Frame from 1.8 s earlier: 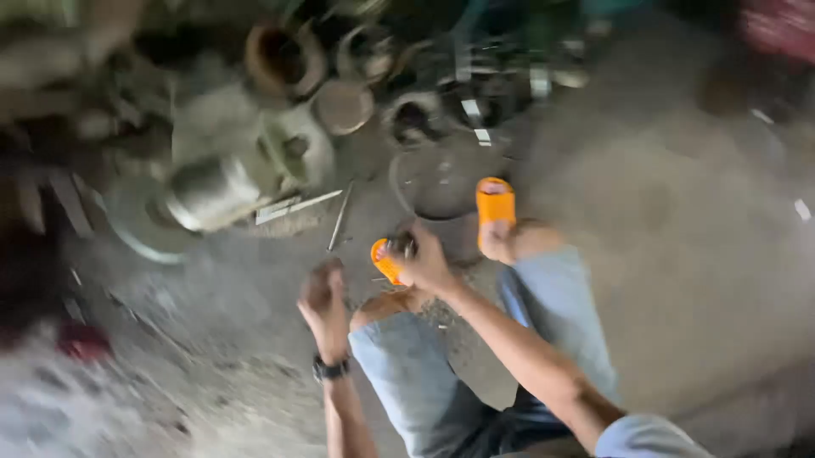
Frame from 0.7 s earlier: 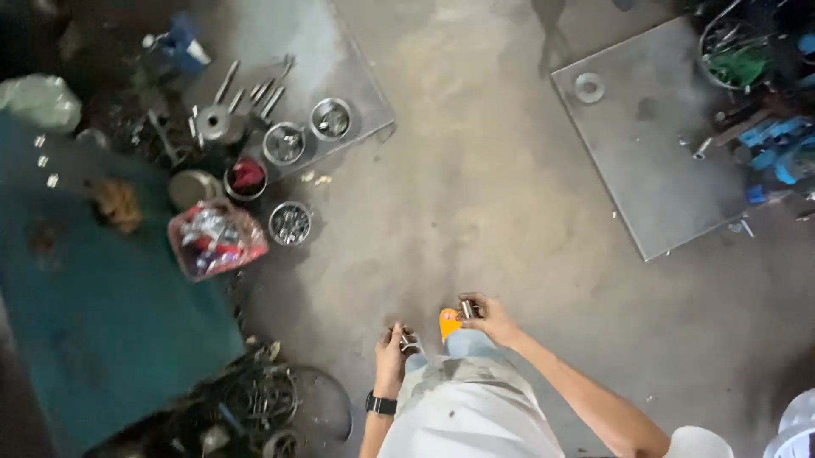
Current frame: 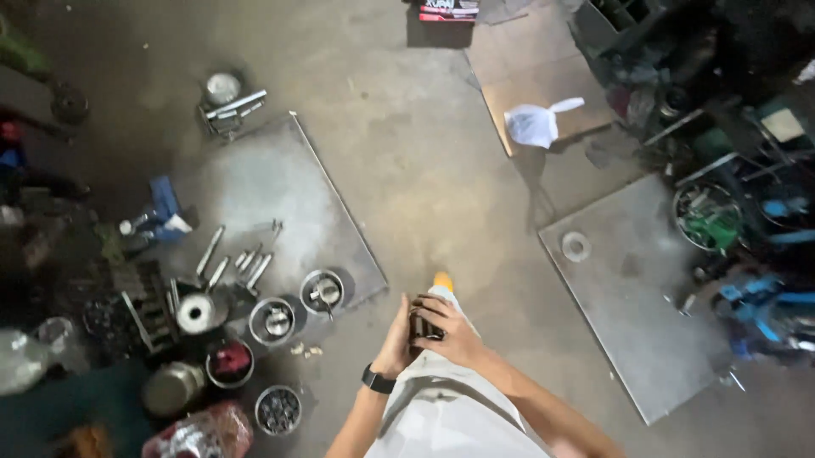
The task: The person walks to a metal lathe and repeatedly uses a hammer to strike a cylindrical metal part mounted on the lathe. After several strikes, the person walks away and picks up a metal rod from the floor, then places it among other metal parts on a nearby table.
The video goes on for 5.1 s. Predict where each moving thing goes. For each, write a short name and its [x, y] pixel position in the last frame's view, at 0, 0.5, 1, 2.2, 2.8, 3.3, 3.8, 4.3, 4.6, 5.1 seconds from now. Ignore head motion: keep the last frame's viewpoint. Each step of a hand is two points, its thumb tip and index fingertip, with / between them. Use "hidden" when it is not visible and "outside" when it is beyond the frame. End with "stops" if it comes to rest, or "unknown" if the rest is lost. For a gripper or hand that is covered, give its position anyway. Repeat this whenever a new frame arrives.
short shiny steel cylinder: [423, 328] [356, 47] hidden hidden outside outside hidden hidden hidden outside
short shiny steel cylinder: [415, 327] [343, 54] outside outside outside outside outside outside hidden hidden
left hand: [406, 294]/[436, 301] [360, 40]/[360, 50] outside outside outside outside outside outside outside outside
right hand: [413, 344]/[413, 314] [355, 50]/[346, 24] outside outside outside outside unknown

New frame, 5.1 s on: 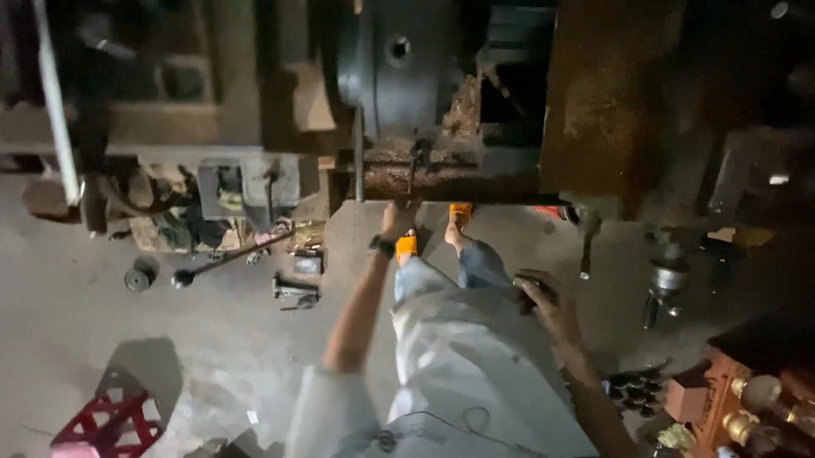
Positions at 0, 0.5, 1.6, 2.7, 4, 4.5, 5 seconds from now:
short shiny steel cylinder: [525, 300] [552, 257] [513, 111] hidden hidden hidden hidden
T-handle chuck key: [413, 172] [413, 199] [438, 5] [414, 56] [392, 19] [380, 207] [389, 163]
left hand: [418, 201]/[413, 205] [418, 199]/[417, 214] [451, 23]/outside [587, 71]/[560, 57] [410, 38]/[396, 2] [387, 212]/[381, 214] [392, 158]/[374, 151]
right hand: [525, 285]/[523, 276] [545, 242]/[540, 241] [519, 108]/[513, 112] [460, 71]/[456, 66] outside [561, 215]/[567, 216] [501, 106]/[498, 95]

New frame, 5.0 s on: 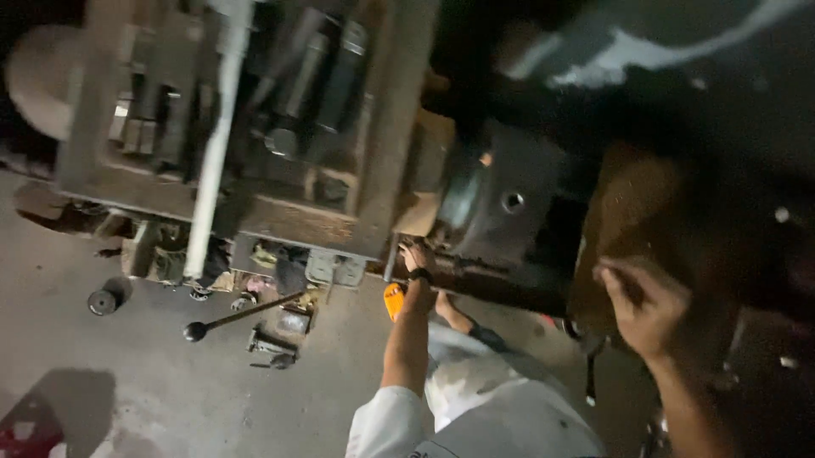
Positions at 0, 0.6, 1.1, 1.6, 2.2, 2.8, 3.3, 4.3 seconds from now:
dark strip of emery cloth: hidden [275, 73] [586, 100] [598, 271] [554, 216] [537, 215] [533, 215] [538, 220]
small lathe switch lever: [331, 276] [331, 276] [330, 279] [362, 277] stops
left hand: [427, 247]/[409, 235] [353, 352]/[354, 347] [338, 292]/[329, 301] [456, 332]/[454, 345] [560, 235]/[563, 228] [539, 226]/[545, 221] [531, 230]/[536, 225] [362, 299]/[350, 300]
right hand: [606, 278]/[605, 268] [279, 97]/[258, 62] [651, 55]/[637, 39] [622, 254]/[628, 256] [564, 207]/[569, 193] [554, 218]/[558, 200] [553, 218]/[557, 204] [552, 223]/[564, 224]

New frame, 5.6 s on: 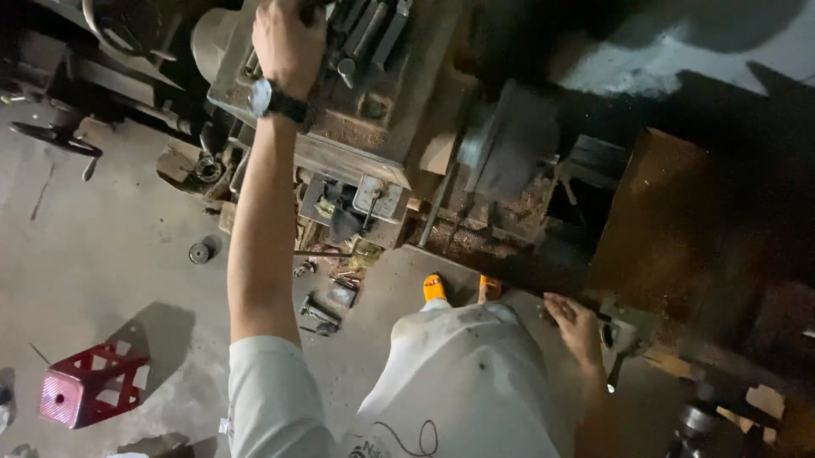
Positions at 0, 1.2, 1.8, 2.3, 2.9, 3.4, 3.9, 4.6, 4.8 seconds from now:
short shiny steel cylinder: [555, 161] [555, 161] [555, 161] [555, 161] [576, 167] [594, 173] [569, 165] [568, 157] [564, 158]
T-handle chuck key: [458, 225] [425, 266] [556, 2] [548, 47] [536, 106] [549, 110] [559, 103] [533, 94] [533, 94]
dark strip of emery cloth: [309, 13] [329, 37] stops
left hand: [309, 9]/[312, 2] [436, 260]/[428, 261] [569, 0]/outside unknown
right hand: [550, 304]/[546, 297] [561, 304]/[562, 305] [592, 325]/[592, 334] [605, 287]/[603, 287] [584, 150]/[573, 156] [594, 168]/[598, 169] [563, 166]/[571, 169] [571, 146]/[565, 162] [626, 133]/[578, 143]

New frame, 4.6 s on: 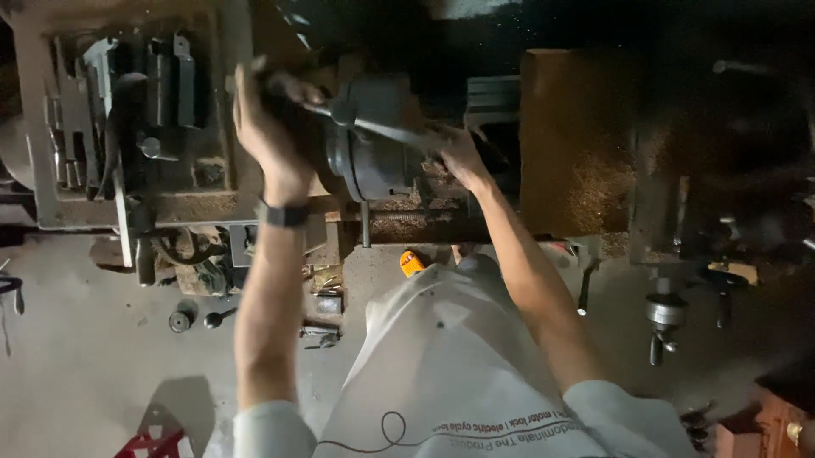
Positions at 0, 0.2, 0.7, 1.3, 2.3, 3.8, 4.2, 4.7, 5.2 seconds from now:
T-handle chuck key: [341, 114] [341, 113] [313, 129] [376, 214] [383, 223] [395, 225] stops
dark strip of emery cloth: [117, 117] [117, 117] [117, 117] [117, 117] [117, 117] [472, 187] [454, 152] [440, 148] [438, 151]
left hand: [252, 70]/[280, 68] [358, 9]/[355, 28] [357, 16]/[340, 29] [397, 204]/[409, 190] [387, 222]/[389, 223] [476, 190]/[478, 192] [453, 164]/[461, 159] [449, 159]/[452, 152] [453, 165]/[455, 156]
right hand: [429, 129]/[433, 144] [461, 110]/[428, 130] [325, 168]/[330, 177] [483, 231]/[480, 235] [378, 174]/[377, 171] [474, 174]/[486, 159] [452, 153]/[456, 127] [440, 148]/[444, 127] [436, 152]/[441, 138]

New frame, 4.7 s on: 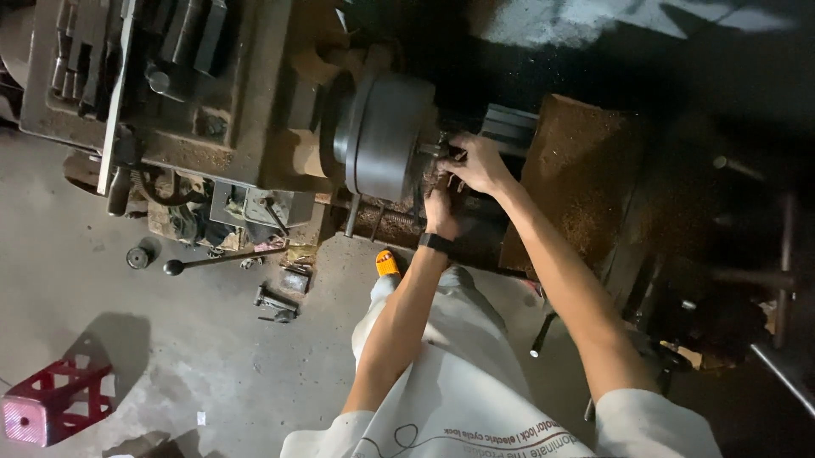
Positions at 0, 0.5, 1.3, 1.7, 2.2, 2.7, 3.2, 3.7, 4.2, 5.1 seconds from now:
T-handle chuck key: [378, 223] [378, 223] [378, 223] [378, 223] [378, 223] [378, 223] [378, 223] [378, 223] [375, 219] outside
dark strip of emery cloth: [441, 162] [438, 164] [434, 160] [436, 161] [433, 163] [388, 282] [63, 15] hidden hidden [127, 24]
left hand: [447, 174]/[452, 169] [449, 181]/[454, 173] [385, 244]/[388, 245] [277, 253]/[292, 257] [279, 217]/[270, 210] [374, 303]/[375, 281] [80, 21]/[66, 11] [306, 251]/[320, 253] [372, 220]/[367, 229] outside
right hand: [440, 163]/[450, 143] [435, 165]/[444, 153] [444, 164]/[449, 161] [442, 163]/[449, 158] [444, 163]/[452, 167] [392, 291]/[394, 285] [434, 282]/[429, 272] [507, 410]/[505, 397] [522, 342]/[522, 345] [485, 290]/[483, 285]

